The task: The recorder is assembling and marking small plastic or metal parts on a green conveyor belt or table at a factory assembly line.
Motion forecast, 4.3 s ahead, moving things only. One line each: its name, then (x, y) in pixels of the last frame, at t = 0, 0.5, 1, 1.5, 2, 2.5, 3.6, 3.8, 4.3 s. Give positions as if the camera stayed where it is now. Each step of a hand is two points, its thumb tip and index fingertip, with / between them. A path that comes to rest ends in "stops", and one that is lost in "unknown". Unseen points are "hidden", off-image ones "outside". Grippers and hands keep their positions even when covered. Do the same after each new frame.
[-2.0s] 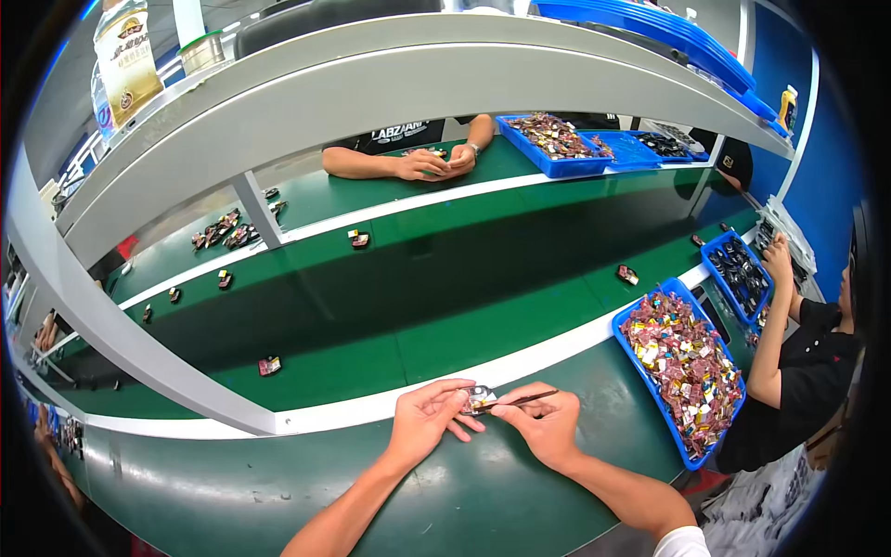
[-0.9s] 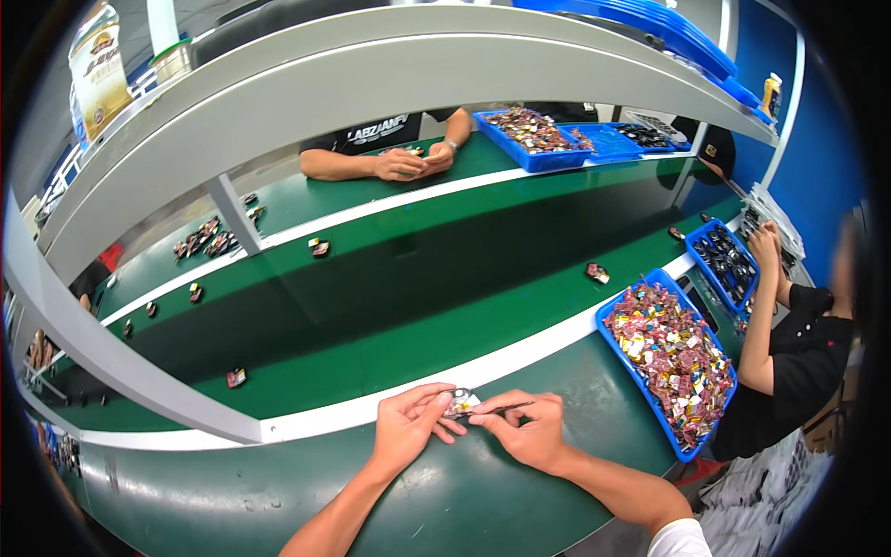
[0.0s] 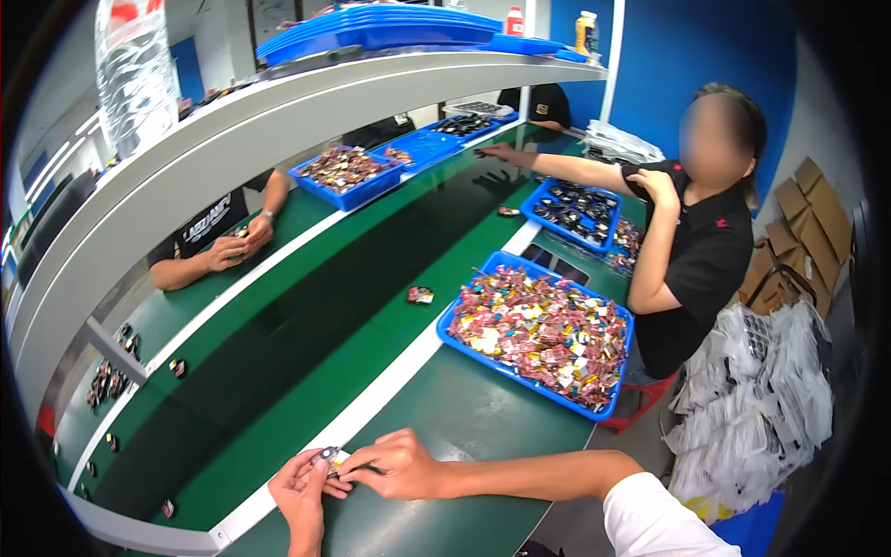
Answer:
black tweezers: (365, 468) (362, 473) (357, 470) (353, 460) (354, 458) (361, 463) (354, 462) (355, 453) (374, 444)
small black housing with circuit board: (333, 461) (328, 461) (315, 459) (223, 437) (210, 455) (191, 482) stops
small black housing with circuit board: (419, 295) (419, 295) (419, 295) (419, 295) (419, 295) (419, 295) (341, 372) (308, 433) (311, 475)
left hand: (321, 460)/(324, 451) (321, 461)/(322, 452) (308, 456)/(309, 446) (217, 440)/(216, 434) (203, 455)/(204, 453) (230, 412)/(231, 405) (307, 370)/(312, 372) (285, 435)/(293, 437) (325, 463)/(326, 460)
right hand: (349, 473)/(342, 468) (349, 476)/(343, 473) (346, 472)/(343, 467) (338, 465)/(338, 455) (340, 465)/(340, 453) (353, 470)/(350, 462) (344, 470)/(347, 460) (346, 464)/(349, 454) (365, 455)/(367, 446)

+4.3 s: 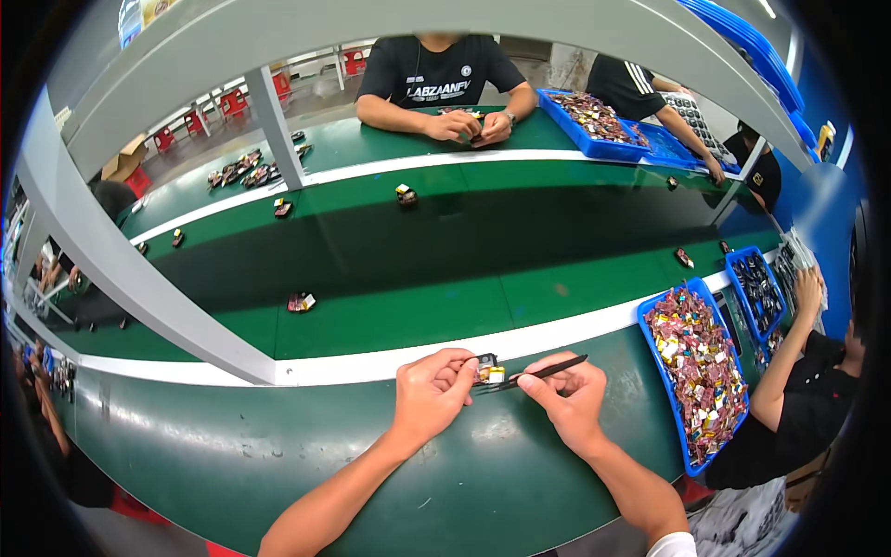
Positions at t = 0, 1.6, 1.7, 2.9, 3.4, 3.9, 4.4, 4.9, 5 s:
left hand: (473, 363)/(473, 361) (485, 372)/(487, 365) stops

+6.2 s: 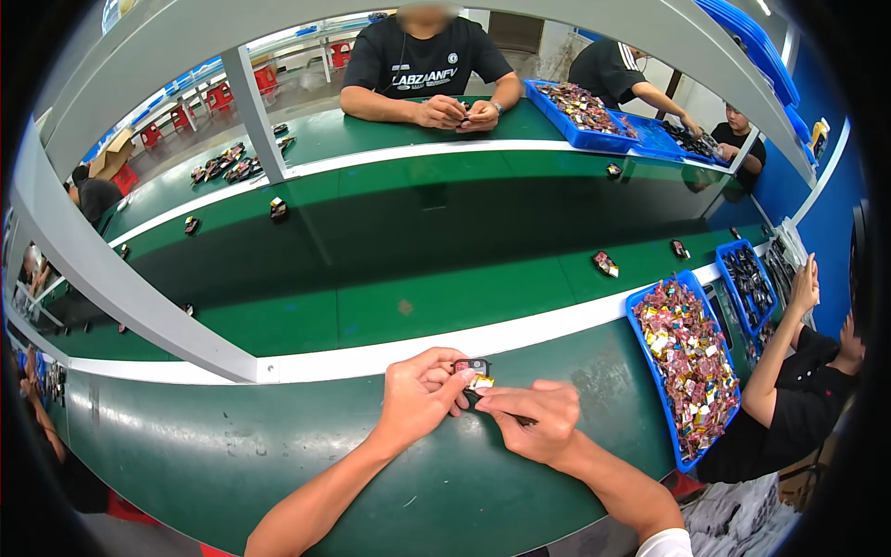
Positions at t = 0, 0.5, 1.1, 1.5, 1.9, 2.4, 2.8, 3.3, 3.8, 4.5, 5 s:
black tweezers: (508, 411) (510, 385) (485, 399) (487, 397) (513, 361) (527, 367) (523, 366) (527, 362) (531, 362) (527, 376) (526, 376)
small black housing with circuit board: (475, 377) (399, 302) (328, 291) stops
small black housing with circuit board: (604, 263) (604, 263) (604, 263) (596, 267) (493, 318) (482, 366) stops
left hand: (469, 373)/(468, 362) (402, 297)/(401, 296) (562, 247)/(554, 247) (563, 256)/(550, 256) (449, 306)/(449, 309) (472, 356)/(469, 357) (475, 359)/(471, 358) (478, 365)/(474, 357) (476, 360)/(479, 353) stops
right hand: (492, 402)/(488, 405) (492, 382)/(501, 378) (476, 396)/(484, 388) (478, 393)/(484, 387) (494, 367)/(501, 363) (509, 372)/(518, 363) (506, 372)/(514, 363) (510, 368)/(511, 364) (511, 370)/(514, 363) (507, 379)/(515, 375) (505, 380)/(513, 375)

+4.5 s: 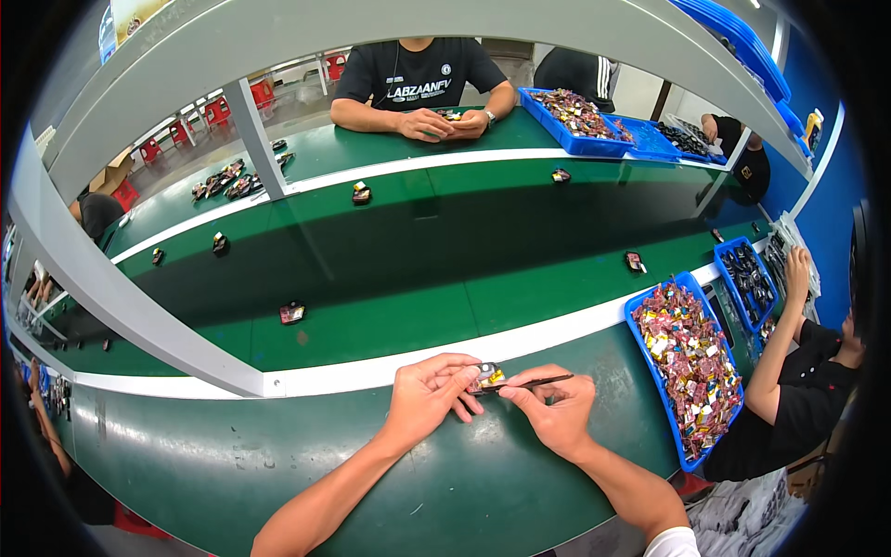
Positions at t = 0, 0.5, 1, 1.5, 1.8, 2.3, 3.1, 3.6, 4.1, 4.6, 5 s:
black tweezers: (526, 384) (526, 384) (525, 391) (515, 410) (511, 415) (505, 390) (478, 402) (488, 397) (510, 374) (522, 376) (513, 381)
small black housing with circuit board: (486, 377) (484, 378) (483, 379) (483, 377) (482, 380) (376, 297) (319, 306) stops
small black housing with circuit board: (635, 262) (635, 262) (635, 262) (635, 262) (635, 262) (635, 262) (567, 275) (561, 283) (470, 354) (477, 368) (476, 369)
left hand: (473, 369)/(481, 364) (472, 368)/(478, 365) (471, 369)/(478, 364) (475, 375)/(477, 362) (476, 376)/(475, 365) (377, 294)/(375, 291) (580, 263)/(573, 255) (567, 268)/(560, 269) (462, 346)/(464, 345) (472, 361)/(471, 354) (472, 363)/(473, 356)
right hand: (507, 387)/(514, 384) (505, 389)/(512, 384) (502, 393)/(507, 387) (500, 401)/(496, 401) (496, 404)/(493, 404) (490, 388)/(498, 385) (485, 397)/(483, 393) (479, 397)/(485, 390) (495, 382)/(502, 382) (505, 381)/(514, 379) (498, 386)/(506, 379)

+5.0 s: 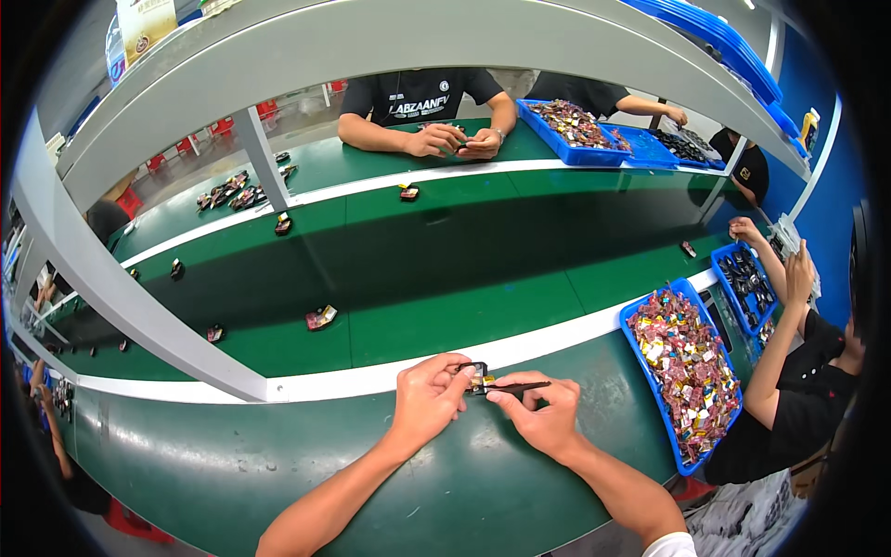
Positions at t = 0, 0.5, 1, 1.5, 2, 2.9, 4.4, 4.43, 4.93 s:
black tweezers: (510, 389) (524, 373) (526, 374) (527, 373) (529, 390) (526, 394) (524, 392) (524, 392) (505, 397)
right hand: (495, 393)/(503, 386) (509, 381)/(510, 374) (510, 380)/(509, 375) (508, 379)/(511, 371) (506, 390)/(512, 387) (502, 392)/(507, 390) (500, 394)/(504, 389) (499, 395)/(504, 389) (492, 396)/(493, 393)

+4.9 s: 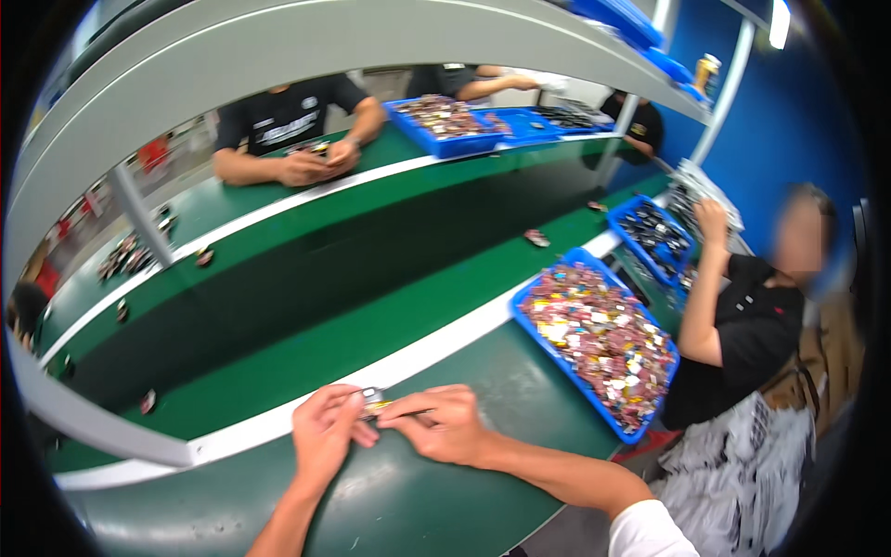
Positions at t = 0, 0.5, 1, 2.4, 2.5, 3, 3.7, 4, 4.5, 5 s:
small black housing with circuit board: (372, 404) (358, 398) (352, 400) (378, 401) stops
left hand: (361, 397)/(364, 393) (353, 397)/(351, 390) (341, 394)/(345, 390) (369, 402)/(374, 388) (370, 402)/(374, 387) (369, 402)/(374, 392) (367, 401)/(373, 393) (371, 404)/(373, 396) (367, 403)/(369, 392) (365, 401)/(363, 396)

